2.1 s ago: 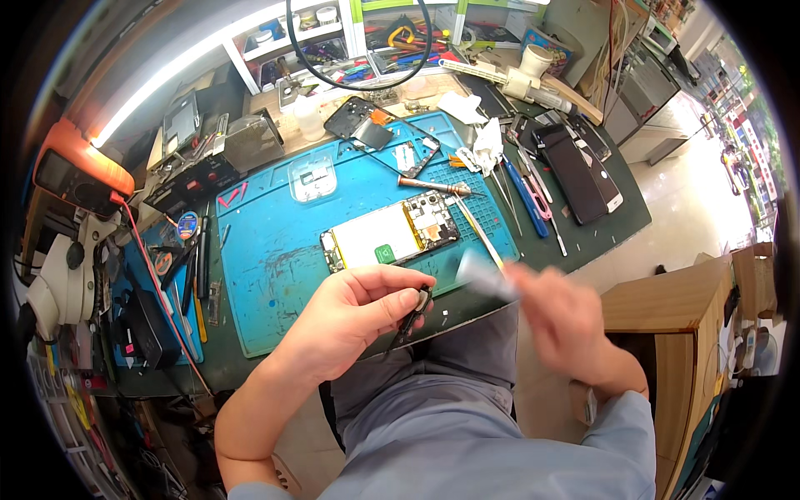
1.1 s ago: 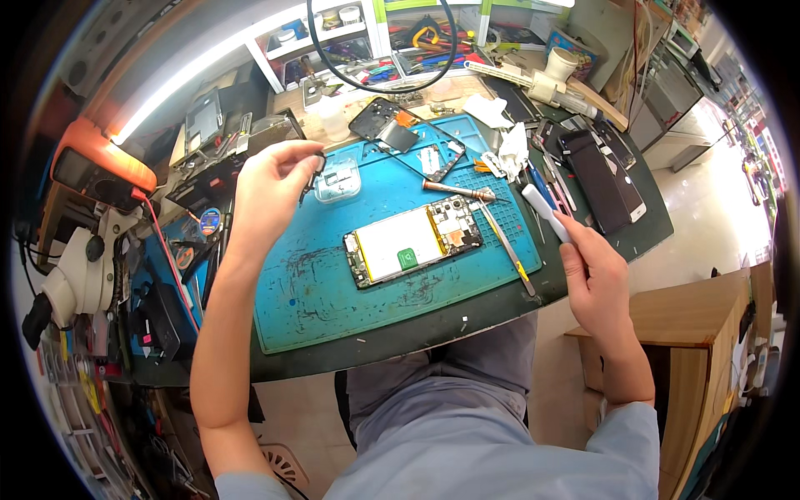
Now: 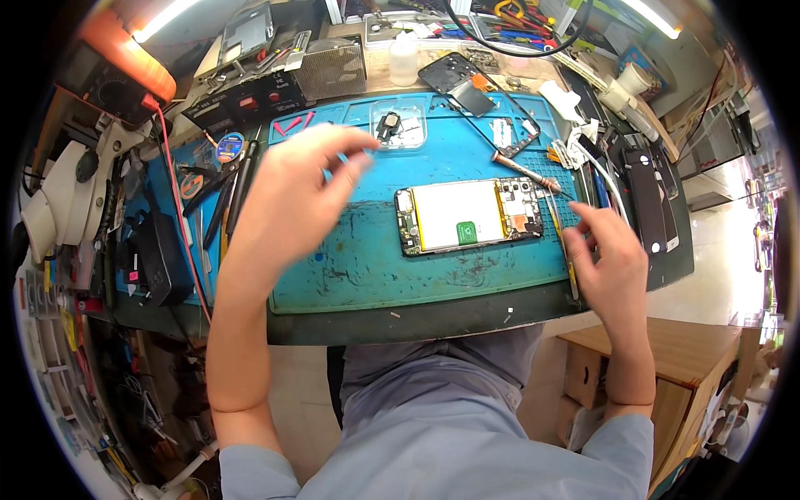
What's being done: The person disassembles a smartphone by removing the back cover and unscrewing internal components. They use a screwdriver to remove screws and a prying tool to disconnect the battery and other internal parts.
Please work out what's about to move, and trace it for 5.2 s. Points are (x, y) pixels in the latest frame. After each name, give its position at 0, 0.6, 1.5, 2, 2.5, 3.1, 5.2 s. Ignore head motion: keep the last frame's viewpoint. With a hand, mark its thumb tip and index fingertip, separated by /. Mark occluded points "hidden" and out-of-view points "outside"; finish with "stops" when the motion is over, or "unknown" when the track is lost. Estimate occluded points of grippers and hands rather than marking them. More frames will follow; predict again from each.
opened smartphone with exposed battery: (469, 214) (469, 214) (441, 190) (438, 193) (440, 193) (448, 191) (446, 213)
small green circuit board: (405, 217) (405, 217) (390, 138) (387, 142) (392, 143) (407, 148) (403, 149)
left hand: (363, 171)/(372, 142) (415, 259)/(442, 162) (408, 182)/(413, 163) (408, 185)/(413, 169) (412, 186)/(416, 163) (427, 204)/(433, 165) (417, 193)/(423, 158)
right hand: (573, 233)/(577, 211) (542, 190)/(541, 161) (455, 165)/(447, 158) (457, 165)/(445, 160) (472, 142)/(469, 123) (450, 151)/(447, 136) (449, 168)/(446, 147)

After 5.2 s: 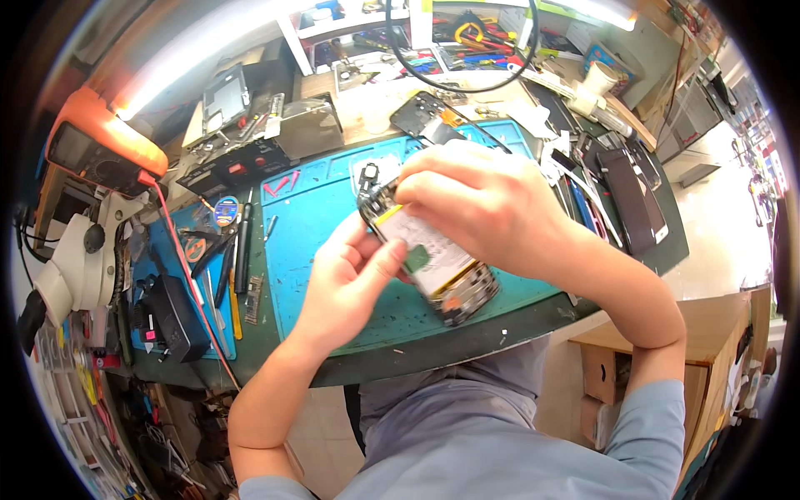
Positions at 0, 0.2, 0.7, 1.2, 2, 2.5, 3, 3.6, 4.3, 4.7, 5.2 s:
opened smartphone with exposed battery: (429, 252) (388, 283) (409, 289) (409, 281) stops
metal tweezers with yellow grip: (552, 267) (552, 267) (544, 245) (493, 260) (481, 259) (472, 257) (447, 219) (486, 233) (499, 286) (470, 277) (457, 250)
small green circuit board: (379, 204) (418, 223) (457, 263) stops
left hand: (398, 241)/(401, 205) (379, 235)/(387, 211) (420, 277)/(445, 249) (434, 323)/(449, 276) (437, 320)/(451, 277) (439, 319)/(451, 277) (437, 319)/(450, 277) (431, 319)/(448, 277) stops
right hand: (423, 215)/(416, 197) (487, 196)/(476, 175) (543, 250)/(534, 231) (499, 265)/(504, 256) (489, 265)/(494, 256) (482, 264)/(487, 253) (454, 229)/(464, 220) (487, 248)/(481, 232) (480, 279)/(473, 263) (482, 296)/(467, 268) (474, 277)/(460, 252)

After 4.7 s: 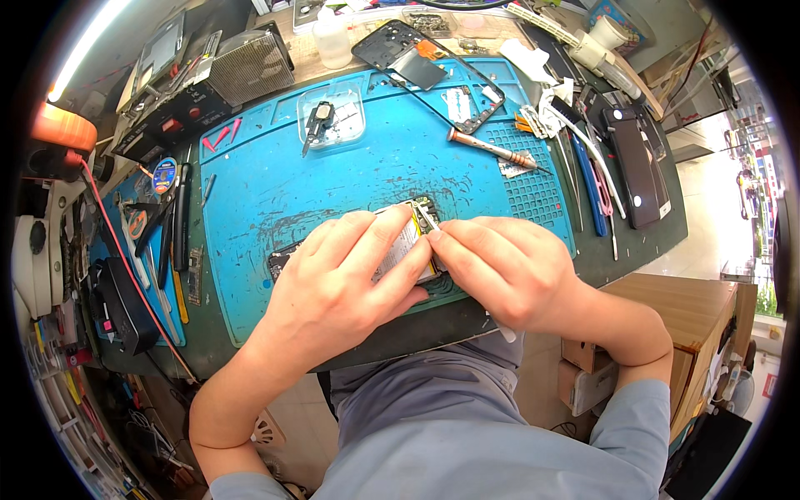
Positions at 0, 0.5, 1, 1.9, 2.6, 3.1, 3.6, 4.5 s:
metal tweezers with yellow grip: (450, 247) (432, 212) (519, 199) (511, 260) (484, 300) (448, 273) stops
right hand: (463, 268)/(446, 234) (454, 244)/(437, 213) (508, 178)/(494, 155) (508, 248)/(482, 225) (466, 294)/(462, 273) (461, 298)/(457, 279) stops

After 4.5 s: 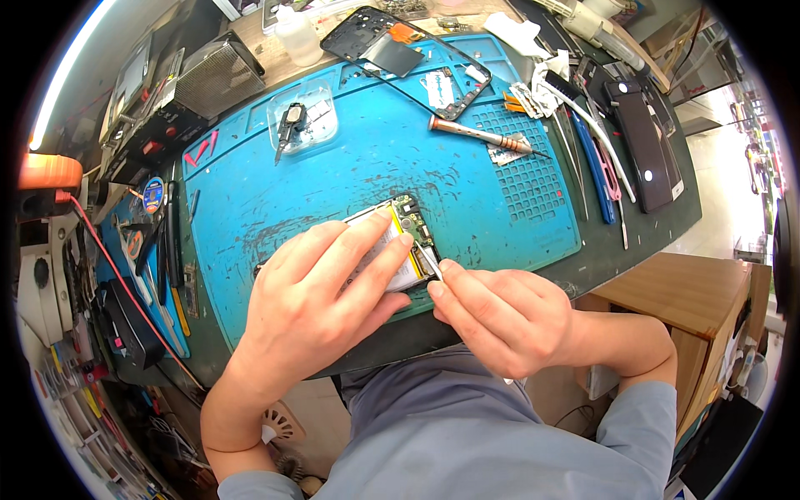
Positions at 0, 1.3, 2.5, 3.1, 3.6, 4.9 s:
opened smartphone with exposed battery: (359, 254) (359, 254) (359, 254) (359, 254) (359, 254) (346, 268)
metal tweezers with yellow grip: (439, 274) (438, 274) (447, 256) (449, 262) (517, 260) (458, 238)
small green circuit board: (415, 224) (415, 224) (415, 224) (415, 224) (415, 224) (406, 241)
left hand: (387, 301)/(404, 241) (385, 298)/(402, 240) (386, 297)/(406, 240) (388, 296)/(407, 239) (388, 300)/(402, 239) (379, 302)/(360, 207)
right hand: (458, 302)/(450, 282) (457, 300)/(447, 279) (462, 294)/(453, 267) (459, 295)/(455, 272) (487, 271)/(481, 238) (459, 247)/(483, 237)

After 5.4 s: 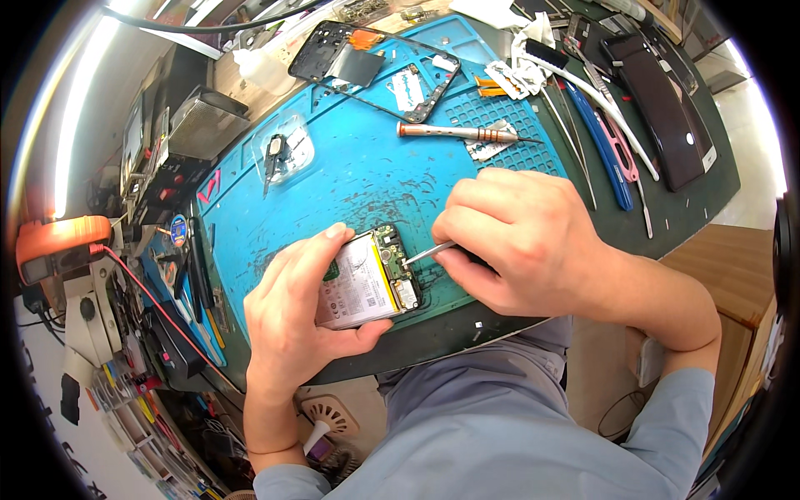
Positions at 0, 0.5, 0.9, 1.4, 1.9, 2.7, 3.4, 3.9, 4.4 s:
metal tweezers with yellow grip: (445, 246) (454, 243) (459, 241) (453, 218) (448, 220) (457, 225) (459, 224) (487, 219) (459, 207)
small green circuit board: (394, 255) (401, 253) (400, 254) (402, 254) (402, 254) (409, 257) (414, 253) (411, 251) (421, 243)
left hand: (382, 311)/(341, 228) (387, 318)/(366, 240) (387, 324)/(374, 237) (387, 321)/(375, 240) (388, 320)/(377, 238) (389, 327)/(387, 243) (394, 325)/(387, 221) (394, 319)/(392, 220) (392, 311)/(367, 204)
right hand: (450, 254)/(467, 241) (449, 256)/(461, 239) (455, 253)/(467, 240) (448, 229)/(463, 215) (442, 232)/(452, 219) (452, 236)/(452, 222) (452, 235)/(452, 222) (444, 230)/(442, 198) (414, 232)/(434, 229)

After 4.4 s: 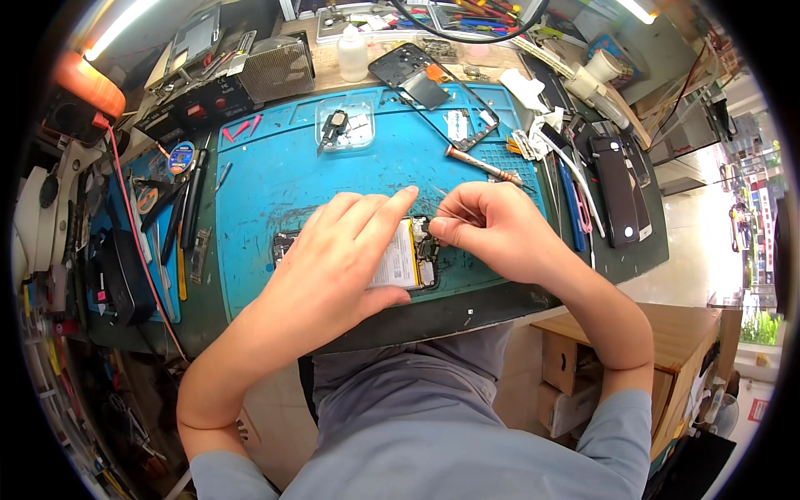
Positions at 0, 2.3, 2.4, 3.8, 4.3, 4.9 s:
opened smartphone with exposed battery: (365, 257) (452, 99) stops
metal tweezers with yellow grip: (470, 220) (464, 169) (456, 168) (457, 155) (450, 168) (441, 203)
small green circuit board: (428, 242) (412, 169) (405, 168) (401, 179) (399, 195) (404, 232)
left hand: (389, 295)/(418, 192) (393, 164)/(396, 162) (382, 163)/(385, 157) (300, 148)/(311, 135) (355, 182)/(363, 168) (400, 249)/(395, 266)
right hand: (431, 230)/(443, 234) (430, 184)/(437, 177) (422, 184)/(430, 177) (430, 179)/(413, 171) (425, 180)/(416, 192) (407, 216)/(415, 226)

